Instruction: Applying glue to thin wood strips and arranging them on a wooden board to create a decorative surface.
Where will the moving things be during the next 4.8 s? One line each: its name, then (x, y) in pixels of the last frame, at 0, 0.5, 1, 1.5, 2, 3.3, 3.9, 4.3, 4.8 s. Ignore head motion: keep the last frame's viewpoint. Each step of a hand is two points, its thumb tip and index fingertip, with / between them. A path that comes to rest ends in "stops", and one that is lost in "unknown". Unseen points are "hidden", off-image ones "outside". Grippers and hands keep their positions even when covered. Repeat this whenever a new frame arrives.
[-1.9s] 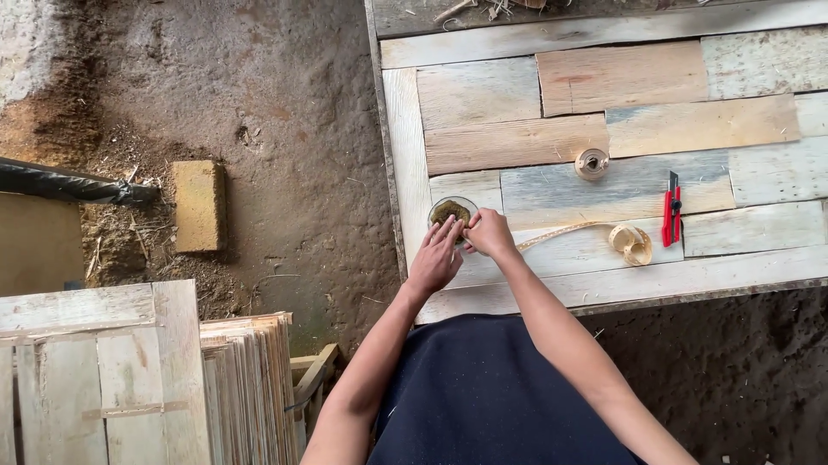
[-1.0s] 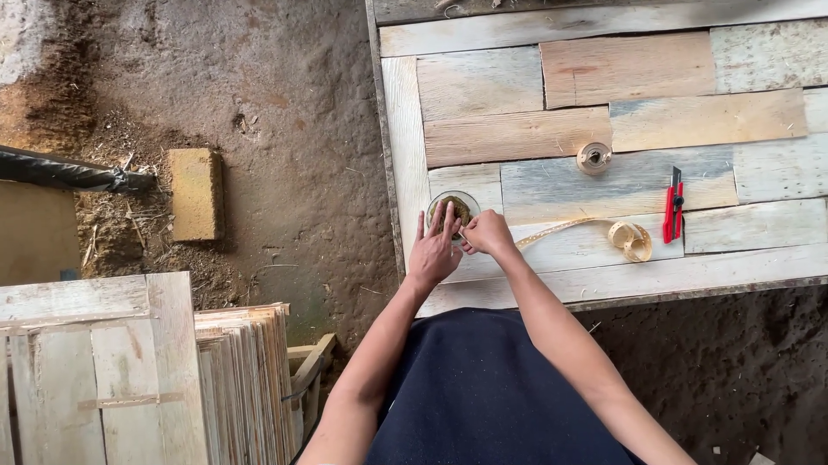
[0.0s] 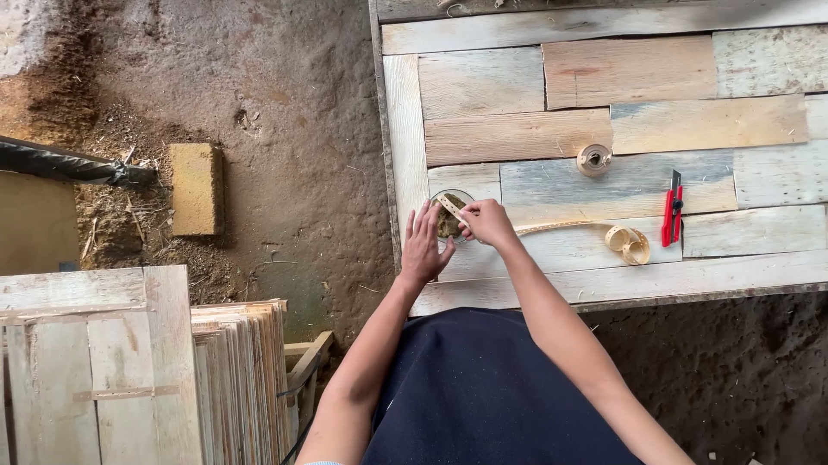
perforated brown paper tape strip: (567, 223) (565, 222) (566, 222) (578, 217) (556, 194) (546, 162) stops
left hand: (450, 240)/(440, 204) (460, 248)/(459, 206) (459, 248)/(451, 200) (447, 231)/(445, 196) (404, 174)/(409, 153) (406, 81)/(411, 51) (401, 70)/(420, 39) stops
right hand: (462, 215)/(460, 217) (463, 223)/(460, 232) (468, 234)/(466, 240) (482, 170)/(482, 169) (447, 115)/(449, 116) (425, 66)/(426, 66) stops

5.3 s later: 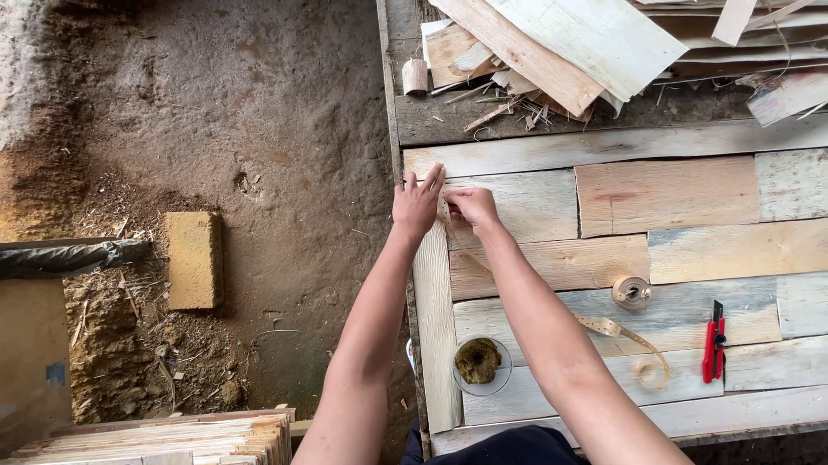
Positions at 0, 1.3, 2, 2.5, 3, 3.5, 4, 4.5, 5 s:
perforated brown paper tape strip: (586, 322) (553, 295) (547, 286) (571, 346) (490, 385) (470, 425) (474, 459) (470, 420) (455, 355)
left hand: (425, 200)/(444, 175) (441, 353)/(440, 337) (443, 403)/(440, 388) (445, 421)/(444, 408) outside/(504, 425) outside/(473, 429) outside outside outside/(463, 456)
right hand: (444, 197)/(446, 196) (568, 327)/(574, 314) (600, 338)/(603, 329) (595, 402)/(586, 399) outside/(484, 462) outside outside outside outside

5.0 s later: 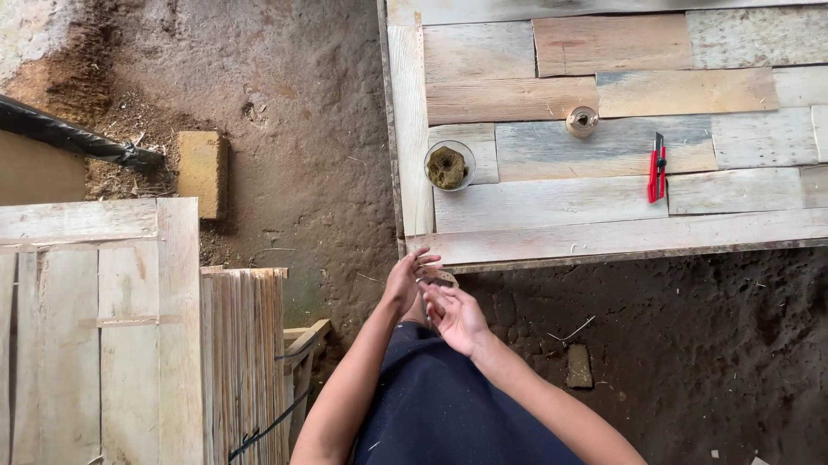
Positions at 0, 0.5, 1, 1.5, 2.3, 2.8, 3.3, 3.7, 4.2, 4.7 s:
perforated brown paper tape strip: (428, 194) (425, 166) (424, 152) (423, 155) (423, 155) (423, 155) (423, 155) (423, 155) (426, 152) (425, 141)
clear plastic cup with brown glue sponge: (449, 165) (449, 165) (457, 161) (472, 133) (470, 93) stops
left hand: (413, 255)/(429, 246) (438, 279)/(430, 266) (423, 268)/(415, 267) (394, 214)/(384, 201) (392, 213)/(389, 203) (398, 208)/(389, 200) (395, 176)/(382, 165) (417, 90)/(405, 76) (427, 96)/(412, 83) (421, 95)/(413, 87)
right hand: (440, 287)/(429, 285) (463, 190)/(477, 191) (475, 170)/(478, 165) (496, 130)/(495, 126) (486, 89)/(485, 75) (475, 107)/(468, 92) (475, 115)/(467, 102) (473, 99)/(466, 94) (448, 36)/(445, 39) (416, 20)/(418, 26)

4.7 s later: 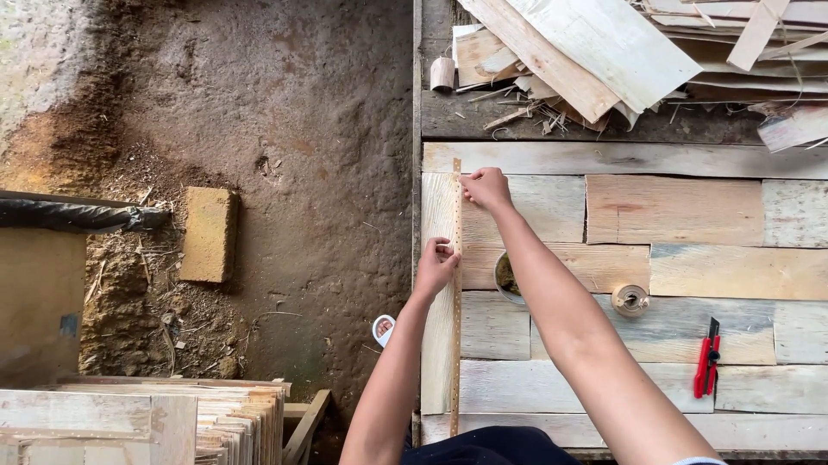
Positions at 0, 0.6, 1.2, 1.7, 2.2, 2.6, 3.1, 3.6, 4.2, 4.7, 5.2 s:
left hand: (458, 255)/(449, 242) (446, 239)/(441, 229) (439, 198)/(455, 172) (441, 199)/(456, 178) (445, 200)/(458, 179) (451, 205)/(457, 180) (446, 201)/(457, 182) (445, 207)/(457, 188) (445, 236)/(455, 205) (448, 245)/(453, 219) (463, 233)/(451, 222)
right hand: (461, 184)/(463, 184) (456, 184)/(460, 181) (460, 184)/(459, 182) (458, 193)/(463, 190) (458, 196)/(464, 195) (456, 201)/(458, 200) (468, 201)/(467, 202) (511, 252)/(512, 249) (508, 282)/(514, 256) (515, 273)/(511, 261) (520, 252)/(517, 254)

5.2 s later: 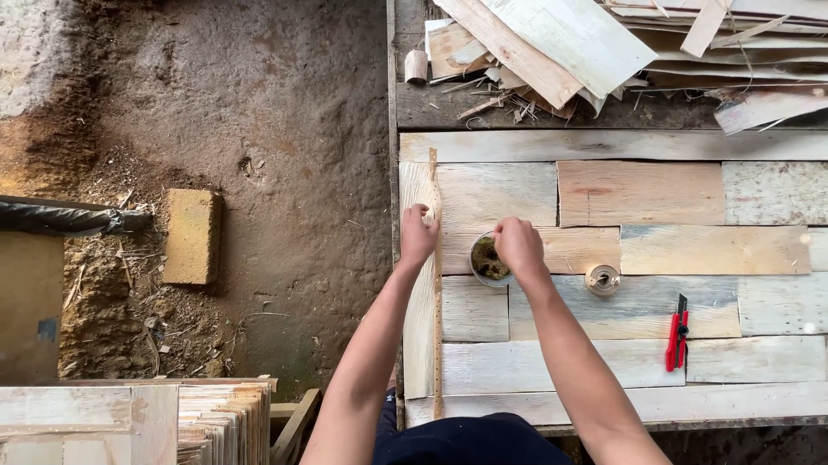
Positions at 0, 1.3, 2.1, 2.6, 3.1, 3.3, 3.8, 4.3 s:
left hand: (440, 223)/(428, 212) (423, 212)/(431, 191) (430, 205)/(438, 179) (427, 205)/(437, 185) (426, 206)/(438, 189) (426, 207)/(436, 191) (431, 211)/(436, 182) (428, 212)/(437, 192)
right hand: (493, 238)/(491, 241) (434, 189)/(442, 190) (439, 203)/(439, 207) (440, 213)/(441, 216) (490, 261)/(493, 247) (484, 270)/(487, 245) stops

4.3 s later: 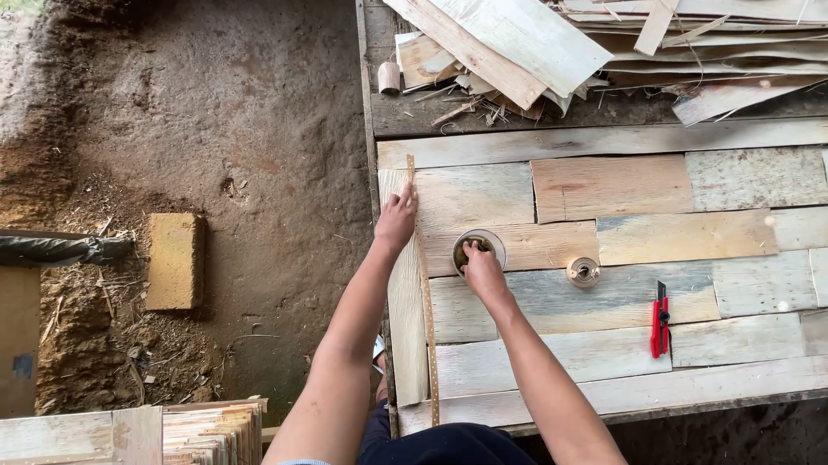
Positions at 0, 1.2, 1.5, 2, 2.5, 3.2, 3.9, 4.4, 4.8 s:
left hand: (407, 217)/(415, 197) (410, 225)/(417, 207) (411, 227)/(418, 209) (399, 255)/(412, 216) (403, 288)/(400, 254) (430, 275)/(418, 253) (429, 276)/(412, 252) stops
right hand: (464, 269)/(465, 245) (465, 267)/(466, 245) (465, 266)/(466, 244) (479, 261)/(477, 240) (470, 249)/(469, 246) (476, 247)/(476, 251) (426, 207)/(427, 206) (414, 205)/(422, 206) (414, 210)/(423, 210)

